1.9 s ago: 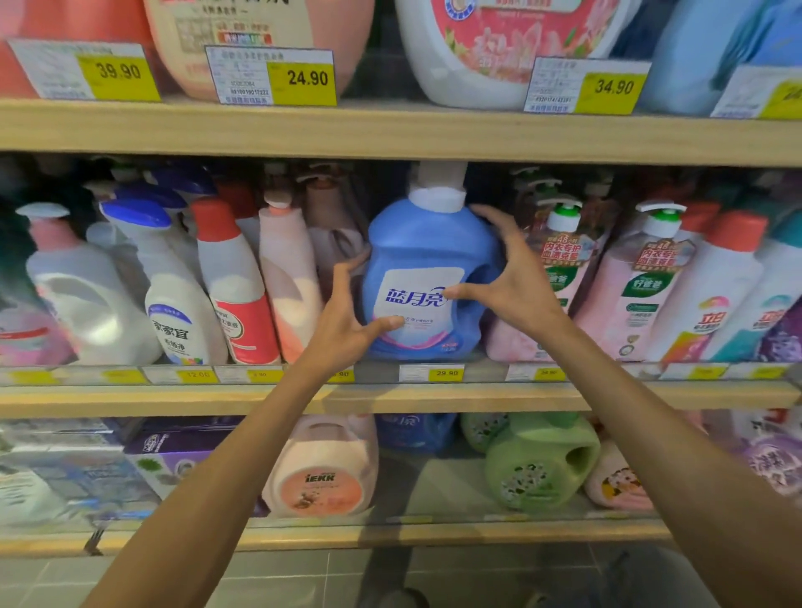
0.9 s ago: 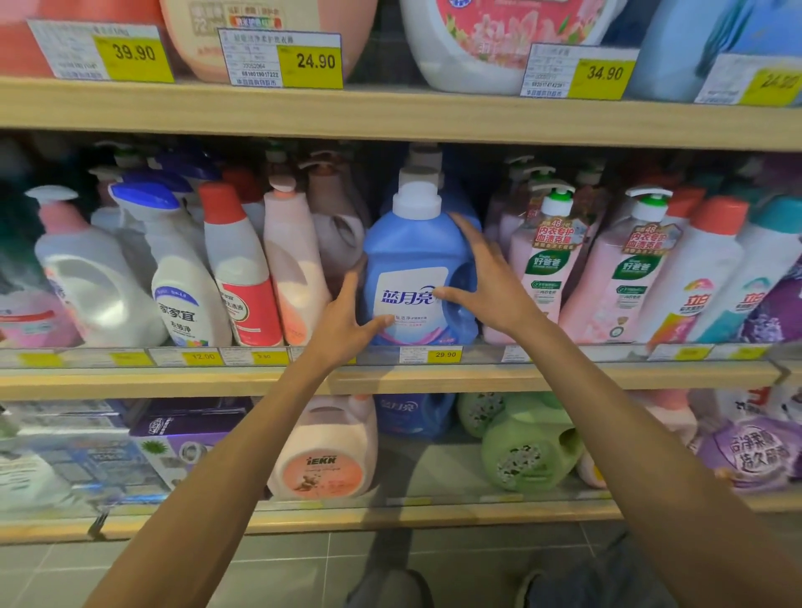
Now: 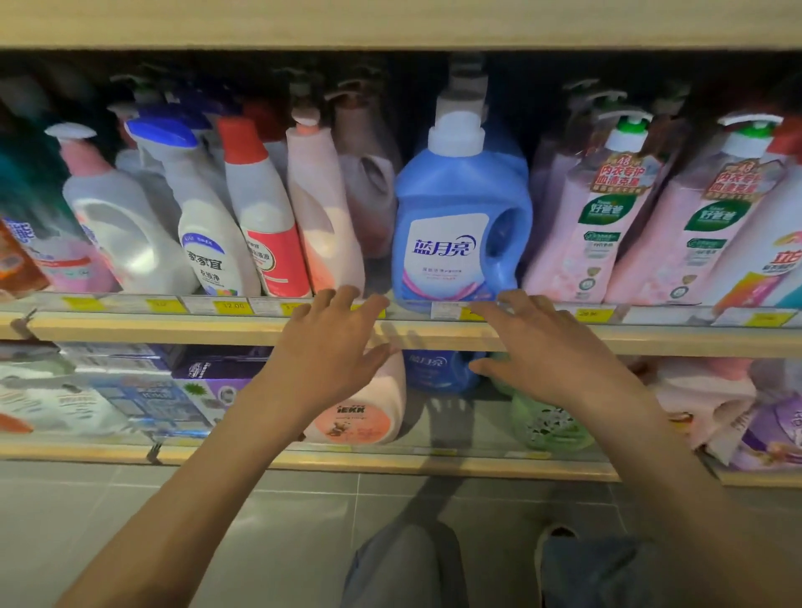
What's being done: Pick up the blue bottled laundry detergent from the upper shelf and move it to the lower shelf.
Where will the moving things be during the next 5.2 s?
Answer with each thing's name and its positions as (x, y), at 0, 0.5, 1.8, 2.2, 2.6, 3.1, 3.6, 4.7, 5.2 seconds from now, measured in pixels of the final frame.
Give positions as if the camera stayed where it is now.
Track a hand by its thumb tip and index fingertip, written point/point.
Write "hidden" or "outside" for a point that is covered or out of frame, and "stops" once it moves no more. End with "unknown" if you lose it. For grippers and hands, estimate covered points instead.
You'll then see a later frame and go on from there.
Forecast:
left hand: (395, 342)/(385, 293) (399, 295)/(387, 255) unknown
right hand: (472, 360)/(473, 301) (504, 262)/(504, 211) unknown

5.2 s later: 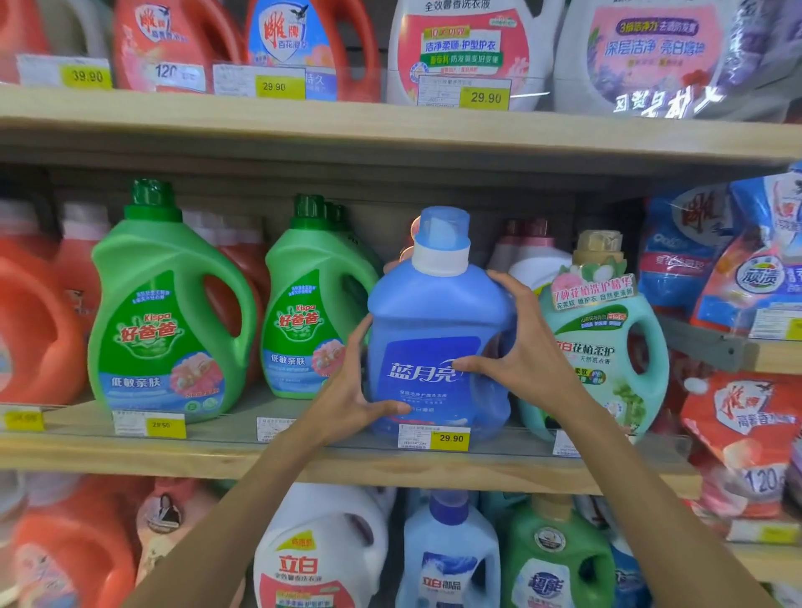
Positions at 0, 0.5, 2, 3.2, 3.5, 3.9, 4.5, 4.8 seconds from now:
blue detergent bottle with dark blue label: (439, 341) (425, 308) hidden hidden hidden outside outside outside
left hand: (410, 408)/(372, 318) (388, 389)/(346, 290) unknown
right hand: (456, 363)/(489, 276) (443, 339)/(485, 236) unknown

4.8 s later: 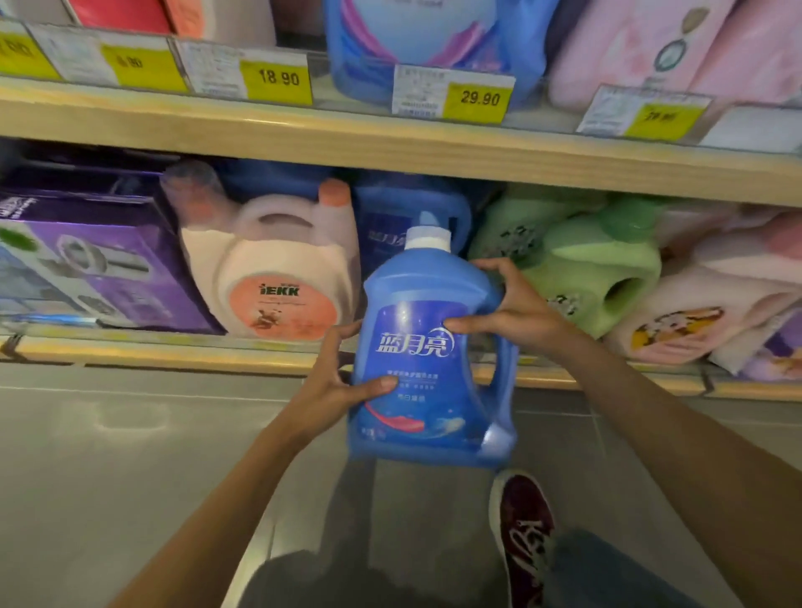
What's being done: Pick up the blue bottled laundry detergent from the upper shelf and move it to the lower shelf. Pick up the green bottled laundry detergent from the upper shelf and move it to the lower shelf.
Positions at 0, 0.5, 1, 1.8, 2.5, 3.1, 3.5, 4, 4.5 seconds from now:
blue detergent bottle with dark blue label: (432, 351) (442, 309) (439, 264) (437, 269) (435, 273) (436, 281) stops
left hand: (401, 386)/(369, 329) (402, 348)/(381, 296) (409, 319)/(375, 254) (405, 317)/(381, 254) (417, 308)/(382, 259) (393, 345)/(395, 286) (363, 317)/(361, 265) (277, 229)/(264, 153) unknown
right hand: (443, 329)/(468, 270) (464, 296)/(485, 231) (454, 275)/(487, 203) (448, 296)/(488, 242) (452, 298)/(490, 244) (466, 320)/(489, 252) (470, 348)/(470, 290) (491, 210)/(467, 138) unknown

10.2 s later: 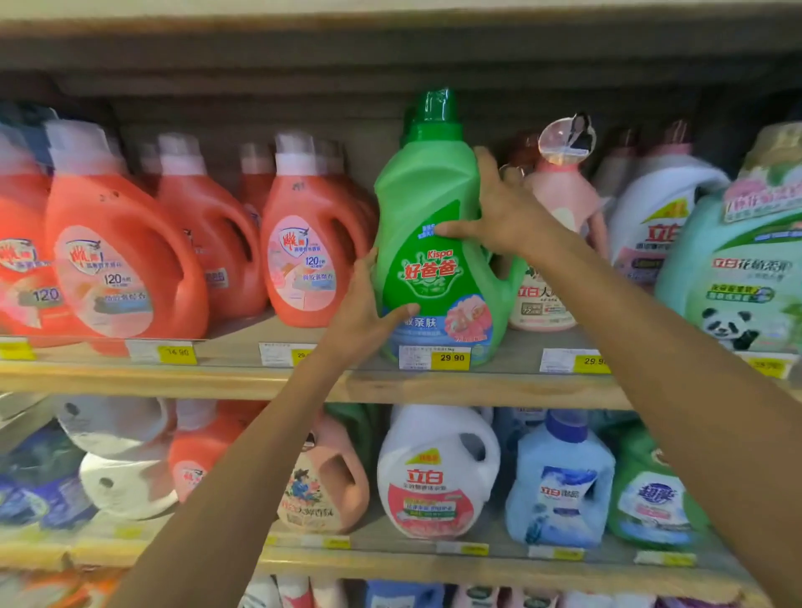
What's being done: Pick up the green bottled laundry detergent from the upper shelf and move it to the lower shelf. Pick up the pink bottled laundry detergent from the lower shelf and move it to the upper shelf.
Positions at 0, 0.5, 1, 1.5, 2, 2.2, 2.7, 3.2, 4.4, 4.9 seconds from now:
large green detergent bottle: (442, 244) (445, 238) (439, 309) stops
left hand: (421, 308)/(378, 253) (405, 331)/(375, 267) (373, 447)/(374, 406) (296, 536)/(298, 490) (215, 571)/(222, 529) (195, 584)/(200, 550) (265, 517)/(262, 479) (306, 507)/(293, 467) (304, 520)/(291, 456) (300, 527)/(293, 477)
right hand: (434, 230)/(479, 147) (462, 260)/(492, 164) (454, 477)/(459, 405) (402, 564)/(410, 493) (327, 600)/(350, 524) (310, 601)/(337, 538) (321, 517)/(328, 452) (300, 483)/(339, 415) (321, 494)/(343, 418) (308, 511)/(329, 439)

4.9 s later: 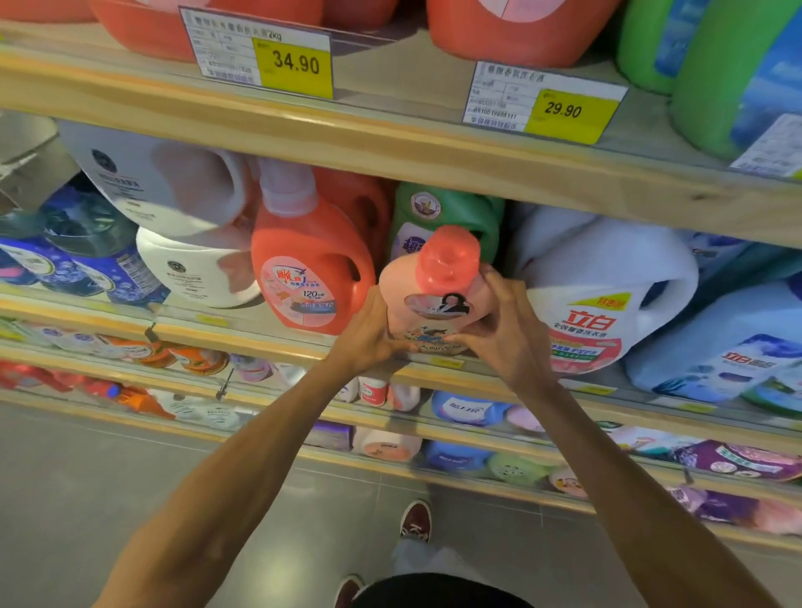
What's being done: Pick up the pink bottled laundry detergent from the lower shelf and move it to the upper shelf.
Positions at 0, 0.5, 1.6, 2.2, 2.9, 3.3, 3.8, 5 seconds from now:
pink detergent bottle with floral lady label: (436, 298) (396, 336) outside outside outside outside outside outside
left hand: (416, 347)/(398, 293) (377, 412)/(342, 314) outside/(459, 585) outside outside outside outside outside
right hand: (444, 341)/(483, 262) (401, 395)/(461, 267) outside/(663, 466) outside unknown

